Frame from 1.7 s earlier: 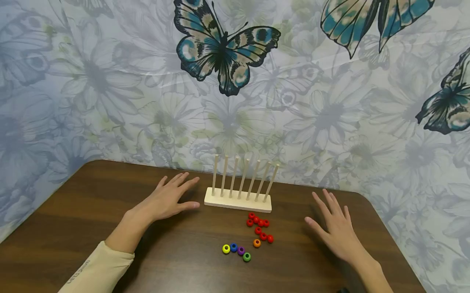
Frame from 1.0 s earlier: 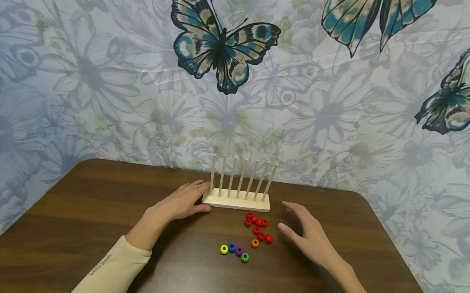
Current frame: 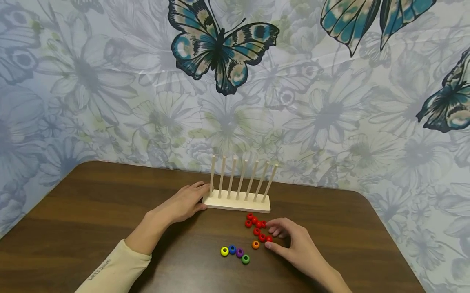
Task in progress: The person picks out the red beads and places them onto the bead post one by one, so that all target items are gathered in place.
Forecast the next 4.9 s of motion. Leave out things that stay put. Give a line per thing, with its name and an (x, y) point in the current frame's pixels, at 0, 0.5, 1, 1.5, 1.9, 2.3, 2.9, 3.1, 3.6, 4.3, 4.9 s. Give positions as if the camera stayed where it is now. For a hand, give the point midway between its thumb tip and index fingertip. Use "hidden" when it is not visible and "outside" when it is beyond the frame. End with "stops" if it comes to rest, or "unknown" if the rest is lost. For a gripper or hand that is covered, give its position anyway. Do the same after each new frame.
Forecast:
red bead: (269, 240) (269, 240) (274, 232) (286, 213) (288, 176) (281, 158) (270, 162) (271, 162) (268, 163) (255, 201) (255, 201)
right hand: (260, 234) (259, 242) (263, 234) (274, 212) (277, 176) (271, 158) (261, 161) (262, 161) (259, 162) (283, 171) (279, 197)

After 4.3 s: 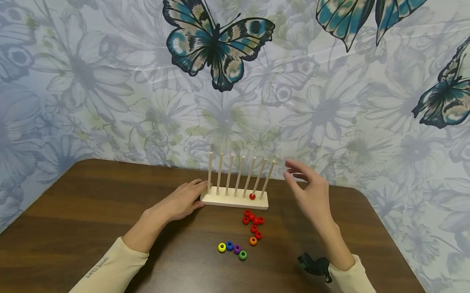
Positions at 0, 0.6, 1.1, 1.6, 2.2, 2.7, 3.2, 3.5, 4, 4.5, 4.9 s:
red bead: (261, 221) (261, 221) (261, 221) (261, 220) (275, 195) (282, 153) (267, 152) (264, 157) (265, 161) (253, 195) (253, 195)
right hand: (279, 168) (276, 193) (255, 216) (252, 222) (267, 197) (274, 154) (260, 151) (256, 157) (257, 160) (267, 151) (270, 150)

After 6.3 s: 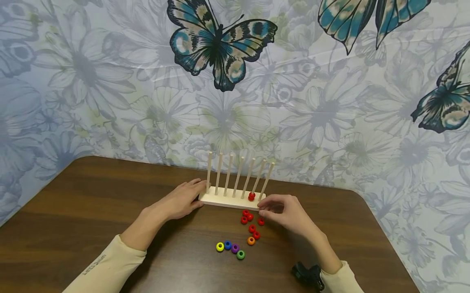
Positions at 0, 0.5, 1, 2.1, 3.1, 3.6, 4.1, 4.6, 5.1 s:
red bead: (261, 221) (261, 219) (270, 208) (290, 152) (266, 161) (253, 192) stops
right hand: (253, 210) (252, 220) (261, 209) (282, 152) (256, 160) (261, 162) (281, 173) (254, 197) (239, 215)

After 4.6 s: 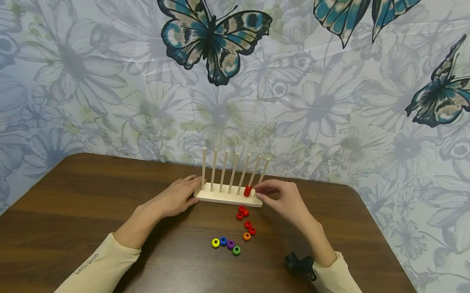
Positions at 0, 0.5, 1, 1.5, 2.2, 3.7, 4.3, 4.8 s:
red bead: (242, 209) (242, 209) (242, 214) (247, 202) (276, 167) (250, 185) stops
right hand: (250, 193) (235, 211) (234, 215) (238, 203) (268, 170) (263, 163) (266, 177) (243, 210)

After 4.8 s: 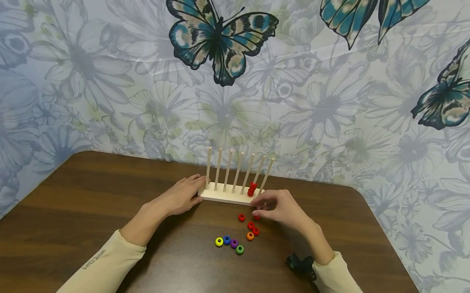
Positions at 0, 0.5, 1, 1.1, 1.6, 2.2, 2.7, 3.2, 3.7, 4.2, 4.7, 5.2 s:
red bead: (257, 217) (258, 214) (258, 217) (258, 216) (261, 203) (272, 186) (285, 168) (270, 155) (264, 158) (255, 182) stops
right hand: (246, 209) (245, 217) (247, 219) (248, 218) (251, 204) (262, 186) (275, 168) (262, 155) (255, 155) (268, 163) (283, 175) (253, 196)

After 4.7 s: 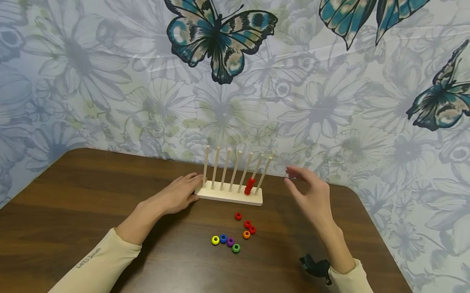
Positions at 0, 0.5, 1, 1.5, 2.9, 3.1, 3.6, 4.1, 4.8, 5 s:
red bead: (238, 216) (238, 216) (238, 216) (239, 221) (245, 211) (250, 195) (263, 152) (260, 149) (262, 156) (260, 159)
right hand: (280, 174) (249, 194) (231, 215) (231, 222) (237, 212) (242, 198) (255, 154) (252, 150) (254, 156) (253, 159)

